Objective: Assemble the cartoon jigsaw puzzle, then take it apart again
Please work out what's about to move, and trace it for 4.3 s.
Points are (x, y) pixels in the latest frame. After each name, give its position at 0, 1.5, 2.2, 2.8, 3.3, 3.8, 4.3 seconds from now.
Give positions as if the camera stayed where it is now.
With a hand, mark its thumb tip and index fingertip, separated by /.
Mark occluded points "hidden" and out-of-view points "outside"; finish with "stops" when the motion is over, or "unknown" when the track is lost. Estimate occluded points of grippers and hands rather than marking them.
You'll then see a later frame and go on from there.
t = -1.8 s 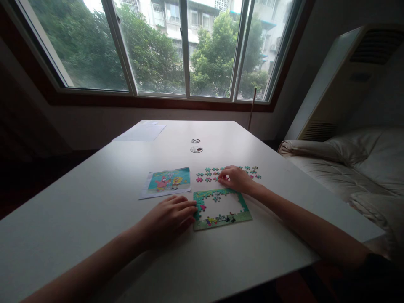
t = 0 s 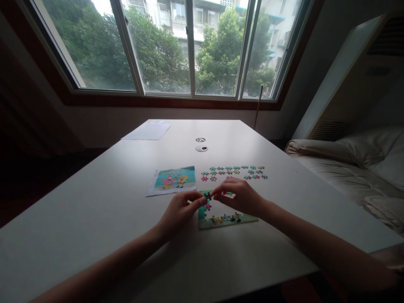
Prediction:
left hand: (207, 197)/(208, 204) (197, 206)/(211, 201) (195, 207)/(206, 203) (193, 211)/(205, 211) stops
right hand: (215, 198)/(213, 197) (218, 198)/(215, 199) (233, 188)/(230, 184) (247, 194)/(244, 188) (247, 195)/(245, 189) (250, 180)/(250, 180) (232, 180)/(230, 178)

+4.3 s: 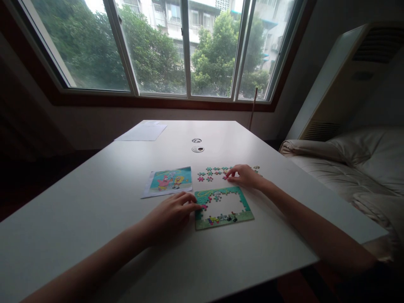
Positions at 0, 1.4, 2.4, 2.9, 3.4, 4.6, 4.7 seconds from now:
pink jigsaw piece: (226, 178) (212, 210) stops
bright pink jigsaw piece: (201, 179) (201, 179) (200, 178) (200, 180) (212, 195) (207, 201) (207, 202)
left hand: (188, 211)/(206, 209) (203, 237)/(216, 228) (193, 213)/(200, 214) (190, 207)/(195, 210) (197, 202)/(200, 206) (206, 201)/(205, 207) (203, 202)/(204, 207)
right hand: (228, 180)/(226, 178) (214, 211)/(209, 209) (203, 182)/(201, 179) (201, 187)/(202, 181) (212, 199)/(212, 196) (213, 204)/(211, 203) (213, 206)/(212, 205)

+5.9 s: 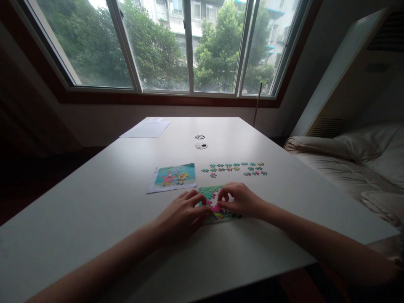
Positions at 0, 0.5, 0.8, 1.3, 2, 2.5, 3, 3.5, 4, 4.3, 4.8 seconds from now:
pink and teal jigsaw piece: (213, 175) (213, 175) (213, 175) (215, 174) (226, 178) (218, 195) (216, 197) (221, 193) (219, 202) stops
left hand: (206, 215)/(214, 214) (213, 224)/(224, 218) (218, 234)/(228, 222) (218, 235)/(227, 222) (217, 226)/(225, 218) (215, 201)/(216, 206) (215, 198)/(213, 205) (205, 193)/(206, 198) (202, 198)/(207, 199) (206, 207)/(215, 200) (209, 213)/(219, 203)
right hand: (219, 203)/(220, 203) (231, 179)/(231, 180) (220, 175)/(216, 175) (217, 179)/(214, 177) (229, 182)/(225, 181) (220, 199)/(222, 194) (224, 198)/(222, 197) (228, 194)/(226, 195) (225, 201)/(225, 201) stops

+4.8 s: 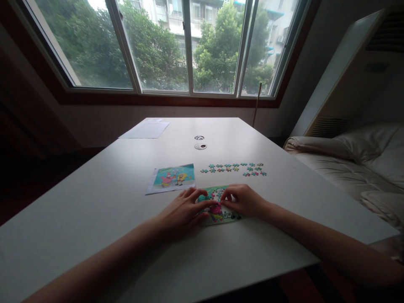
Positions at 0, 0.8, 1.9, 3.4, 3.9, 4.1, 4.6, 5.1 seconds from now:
teal jigsaw piece with pink tip: (246, 174) (246, 174) (247, 174) (216, 195) (212, 191) (212, 191) (219, 186) (216, 197)
left hand: (207, 214)/(218, 204) (208, 216)/(218, 204) (200, 207)/(206, 198) (213, 198)/(213, 202) (210, 194)/(210, 198) (211, 194)/(210, 198) (196, 193)/(203, 195) (198, 195)/(204, 197)
right hand: (224, 202)/(223, 203) (223, 201)/(221, 202) (250, 176)/(248, 174) (216, 198)/(218, 198) (216, 198)/(216, 191) (216, 197)/(215, 190) (223, 192)/(221, 185) (219, 200)/(218, 194)

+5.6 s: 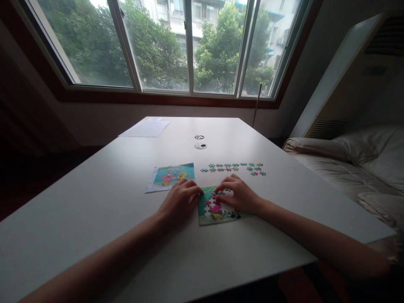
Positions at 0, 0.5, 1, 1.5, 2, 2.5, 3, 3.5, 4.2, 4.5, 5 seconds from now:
teal and pink jigsaw piece: (263, 173) (263, 173) (263, 173) (263, 173) (263, 173) (263, 173) (264, 173) (263, 174) (234, 192) (228, 204) (225, 206)
left hand: (199, 194)/(205, 196) (198, 194)/(205, 196) (211, 219)/(223, 218) (216, 229)/(227, 221) (216, 230)/(227, 222) (196, 199)/(203, 197) (195, 197)/(202, 196) (195, 197)/(201, 196) (195, 197)/(200, 196) (195, 198)/(200, 197) (200, 208)/(202, 194)
right hand: (217, 198)/(216, 194) (217, 194)/(215, 193) (217, 194)/(216, 193) (216, 194)/(218, 194) (224, 195)/(216, 195) (249, 173)/(242, 174) (265, 174)/(263, 173) (264, 177)/(265, 174) (236, 193)/(233, 190) (229, 204)/(226, 202) (226, 208)/(223, 205)

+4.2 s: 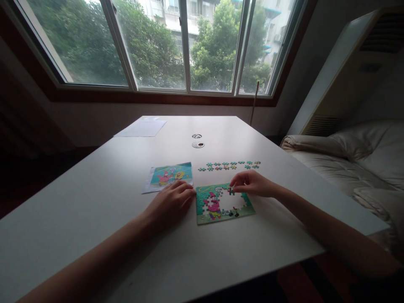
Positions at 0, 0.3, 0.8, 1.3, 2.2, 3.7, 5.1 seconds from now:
teal and pink jigsaw piece: (231, 190) (225, 203) (223, 205) stops
multicolored jigsaw piece: (252, 171) (252, 171) (252, 171) (252, 171) (252, 171) (253, 173) (228, 181)
left hand: (192, 197)/(198, 196) (192, 198)/(197, 196) (198, 207)/(199, 193) (199, 210)/(199, 193) (201, 215)/(199, 193) stops
right hand: (233, 192)/(230, 188) (226, 203)/(224, 201) (223, 206)/(221, 204) (224, 205)/(222, 205) (224, 205)/(225, 204) (253, 180)/(252, 177) (230, 179)/(228, 177)

